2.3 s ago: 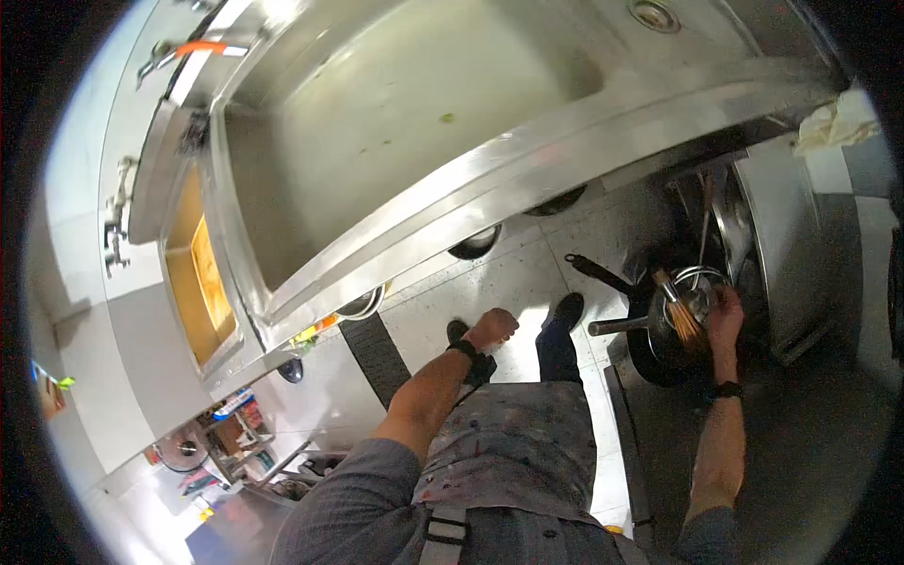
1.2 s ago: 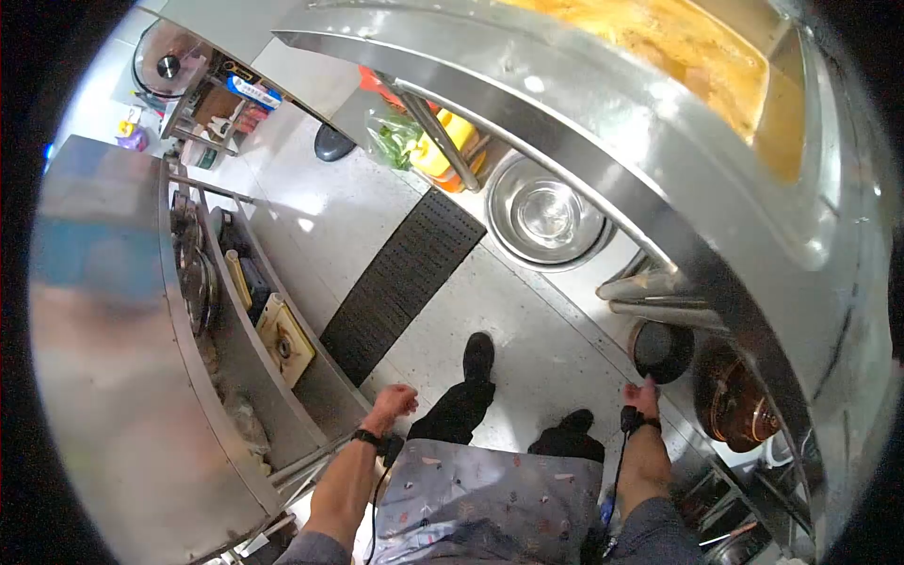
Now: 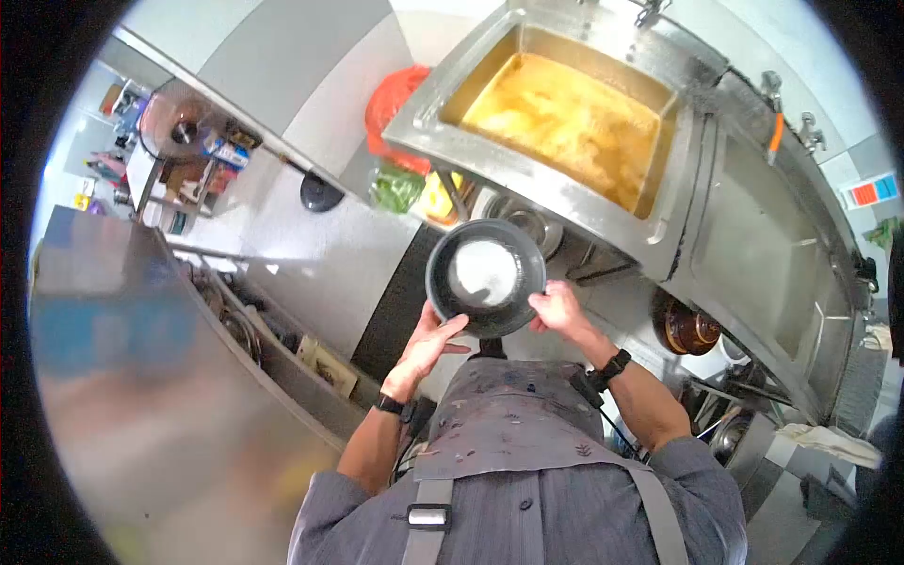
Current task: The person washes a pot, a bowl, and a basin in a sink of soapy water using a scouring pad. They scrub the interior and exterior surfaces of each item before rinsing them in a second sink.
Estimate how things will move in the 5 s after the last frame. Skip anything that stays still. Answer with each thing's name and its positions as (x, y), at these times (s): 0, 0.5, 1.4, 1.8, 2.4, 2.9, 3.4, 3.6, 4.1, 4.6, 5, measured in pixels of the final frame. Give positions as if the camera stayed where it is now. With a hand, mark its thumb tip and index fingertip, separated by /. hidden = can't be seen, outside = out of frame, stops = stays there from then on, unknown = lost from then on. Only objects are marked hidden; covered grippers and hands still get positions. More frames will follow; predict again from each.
copper-colored pot with black interior: (486, 277) (475, 123) (501, 48) (534, 68) (551, 100) (572, 103) (577, 110) (584, 116) (579, 106) (576, 118) (579, 111)
red and beige scouring cloth: hidden hidden hidden hidden (589, 131) (545, 103) (583, 125) (554, 127) (588, 116) (556, 133) (572, 133)
left hand: (466, 318)/(454, 297) (466, 163)/(467, 150) (468, 54)/(458, 27) (493, 66)/(485, 41) (520, 93)/(510, 66) (541, 89)/(528, 71) (546, 94)/(533, 72) (556, 95)/(542, 81) (543, 85)/(540, 65) (540, 103)/(542, 92) (550, 94)/(547, 79)
right hand: (533, 296)/(532, 305) (568, 136)/(557, 140) (522, 139)/(531, 139) (598, 165)/(596, 165) (588, 130)/(589, 135) (539, 108)/(537, 102) (573, 142)/(573, 129) (547, 136)/(547, 123) (586, 132)/(583, 126) (555, 135)/(563, 135) (573, 144)/(574, 140)

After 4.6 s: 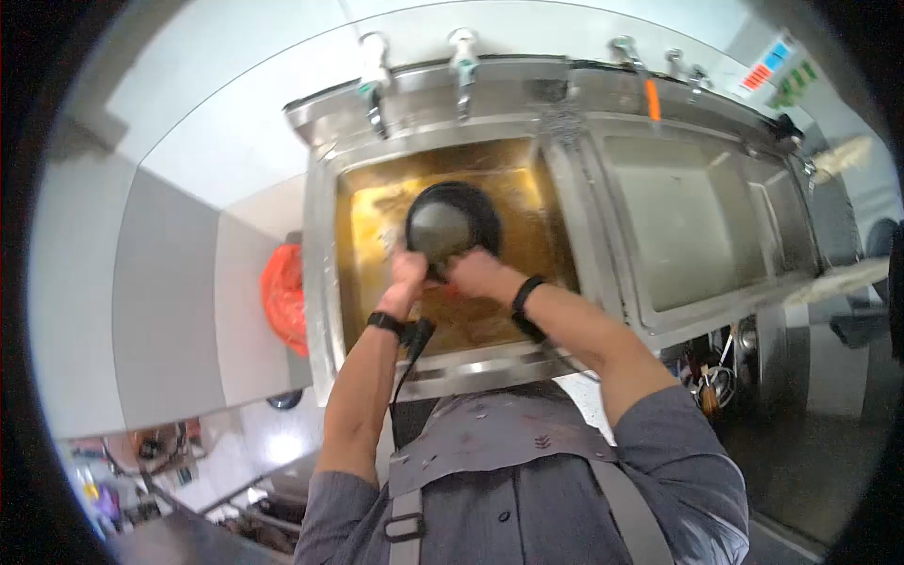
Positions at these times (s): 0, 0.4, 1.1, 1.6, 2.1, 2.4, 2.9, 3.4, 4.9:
copper-colored pot with black interior: (453, 229) (453, 229) (449, 228) (452, 238) (455, 235) (457, 243) (477, 239) (469, 242) (436, 237)
red and beige scouring cloth: (452, 284) (464, 266) (469, 259) (476, 247) (451, 292) (482, 238) (444, 228) (473, 219) (521, 220)
left hand: (416, 255)/(408, 237) (421, 252)/(406, 229) (414, 248)/(401, 229) (412, 253)/(393, 230) (419, 263)/(394, 239) (423, 263)/(403, 235) (444, 267)/(424, 239) (441, 270)/(419, 237) (413, 249)/(388, 222)
right hand: (453, 289)/(458, 278) (472, 278)/(470, 271) (478, 274)/(472, 266) (486, 263)/(484, 256) (466, 292)/(455, 289) (506, 253)/(502, 249) (446, 240)/(442, 227) (481, 246)/(482, 242) (522, 224)/(523, 222)

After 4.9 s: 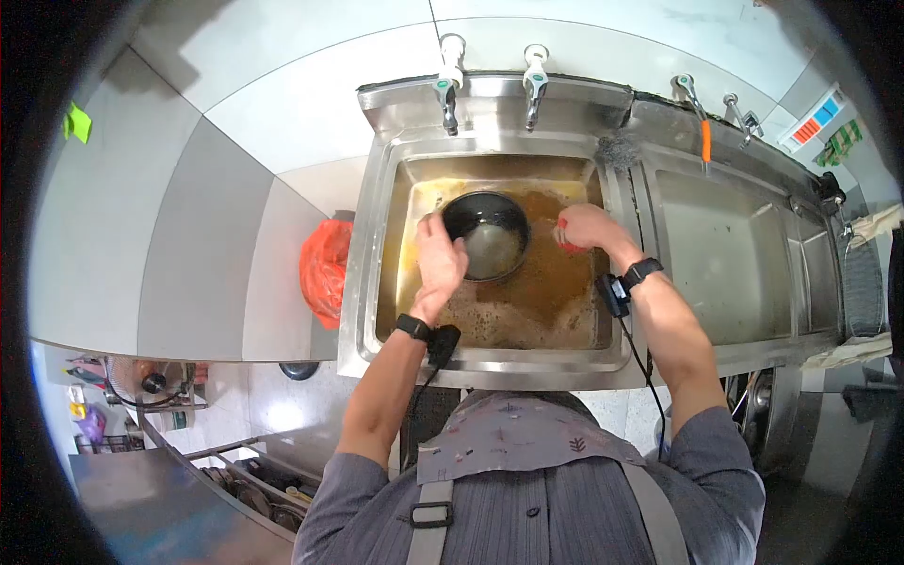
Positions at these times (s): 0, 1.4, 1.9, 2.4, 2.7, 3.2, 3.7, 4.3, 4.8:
copper-colored pot with black interior: (484, 236) (508, 260) (513, 266) (503, 257) (515, 273) (494, 234) (490, 222) (501, 241) (490, 253)
red and beige scouring cloth: (566, 234) (524, 219) (550, 225) (494, 240) (502, 222) (523, 282) (507, 235) (508, 235) (513, 242)
left hand: (461, 243)/(442, 213) (470, 221)/(473, 237) (464, 232)/(464, 246) (461, 222)/(467, 238) (478, 228)/(483, 245) (438, 225)/(453, 231) (489, 220)/(502, 221) (487, 231)/(496, 222) (454, 234)/(474, 229)
right hand: (567, 238)/(568, 238) (530, 214)/(519, 220) (549, 222)/(548, 222) (502, 245)/(504, 223) (503, 223)/(497, 216) (539, 239)/(528, 248) (511, 246)/(514, 230) (522, 215)/(514, 203) (516, 212)/(504, 213)

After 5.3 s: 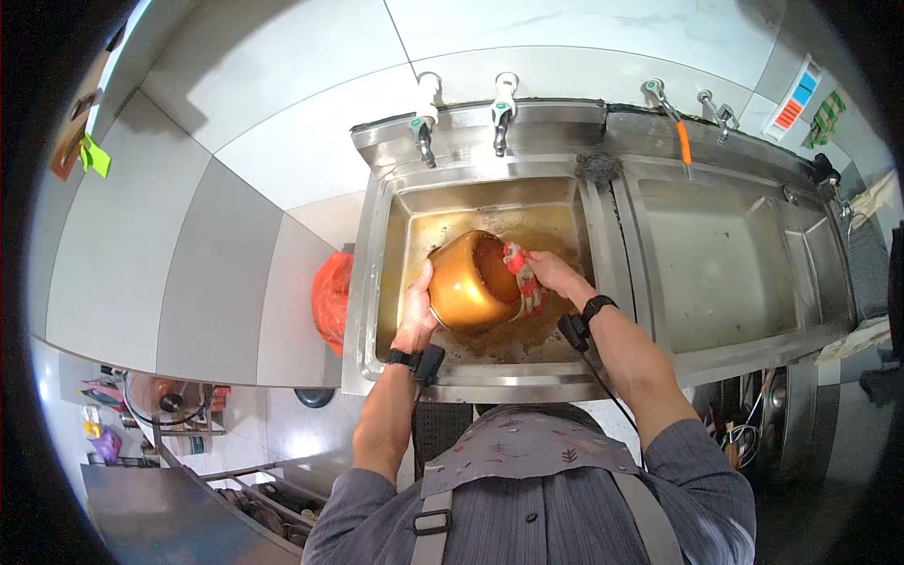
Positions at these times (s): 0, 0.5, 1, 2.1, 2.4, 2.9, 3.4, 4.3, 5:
copper-colored pot with black interior: (475, 281) (466, 263) (566, 218) (669, 284) (685, 290) (739, 246) stops
red and beige scouring cloth: (523, 275) (566, 268) (602, 282) stops
left hand: (425, 260)/(446, 258) (427, 241)/(445, 239) (607, 258)/(607, 247) (696, 265)/(692, 267) (725, 255)/(725, 253) (482, 279)/(477, 275) (297, 465)/(293, 463) (229, 460)/(231, 460) (243, 451)/(246, 451)
right hand: (524, 258)/(519, 261) (560, 257)/(565, 263) (649, 254)/(647, 238) (735, 263)/(728, 263) (705, 234)/(698, 235) (493, 259)/(496, 252) (312, 434)/(300, 418) (281, 415)/(291, 407) (286, 421)/(292, 413)

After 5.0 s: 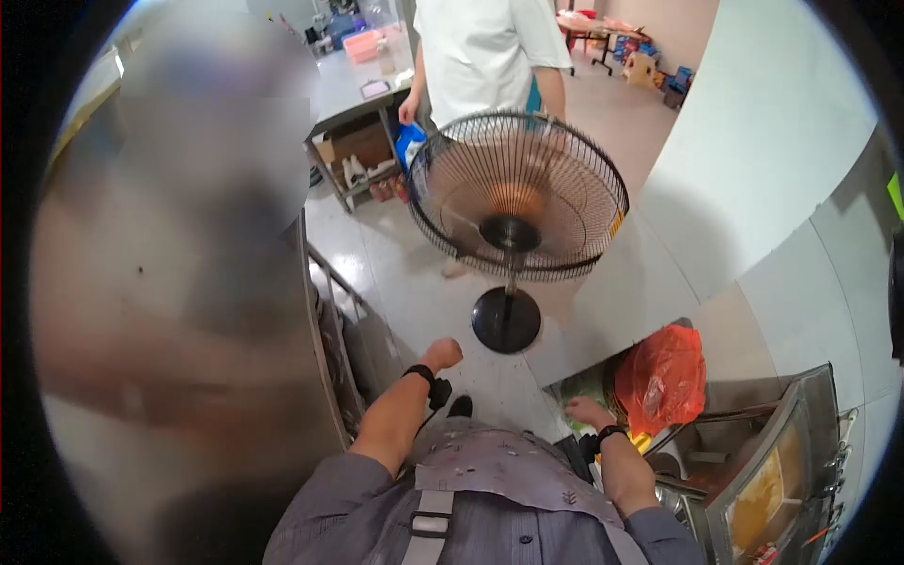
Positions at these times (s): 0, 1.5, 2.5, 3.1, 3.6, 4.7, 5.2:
red and beige scouring cloth: (760, 555) (760, 555) (760, 555) (757, 556) (769, 544) (746, 564) outside
steel wool scrubber: (809, 506) (809, 506) (809, 506) (809, 506) (804, 501) outside outside
left hand: (460, 355)/(459, 355) (556, 523)/(548, 513) outside outside outside/(787, 554) outside outside
right hand: (565, 411)/(568, 405) (637, 536)/(637, 524) outside outside/(768, 563) (803, 516)/(810, 504) outside outside

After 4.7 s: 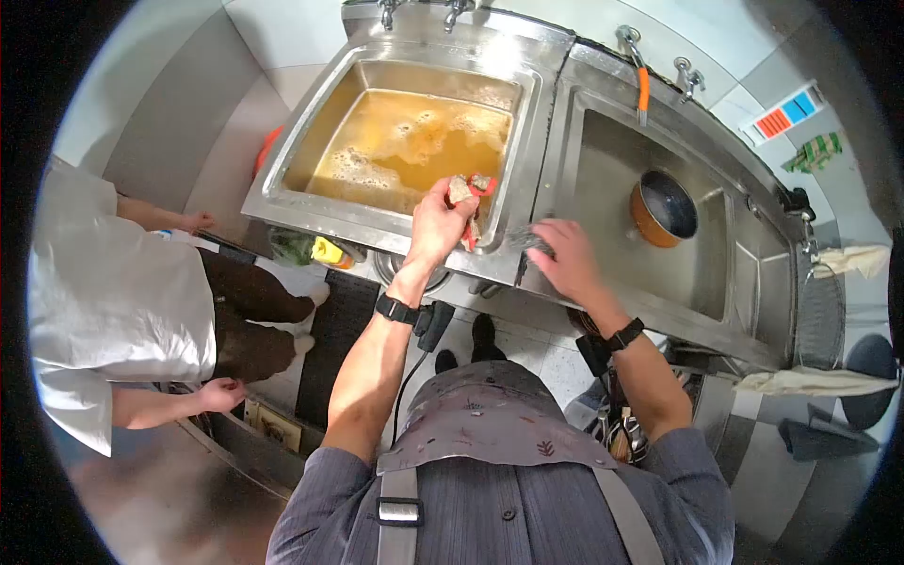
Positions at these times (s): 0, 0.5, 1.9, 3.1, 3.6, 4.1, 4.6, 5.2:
red and beige scouring cloth: (469, 202) (498, 218) (486, 205) (612, 249) (614, 254) (618, 256) (630, 257) (633, 255)
steel wool scrubber: (535, 242) (525, 251) (544, 201) (734, 311) (729, 189) (730, 234) (746, 317) (715, 325)
left hand: (474, 201)/(466, 190) (515, 230)/(504, 211) (528, 214)/(505, 205) (658, 266)/(646, 252) (654, 263)/(643, 251) (659, 264)/(648, 251) (669, 276)/(657, 265) (674, 275)/(664, 274)
right hand: (532, 253)/(535, 228) (533, 275)/(534, 248) (558, 212)/(553, 197) (738, 312)/(742, 299) (735, 197)/(733, 186) (736, 243)/(737, 231) (751, 322)/(755, 315) (716, 339)/(722, 328)

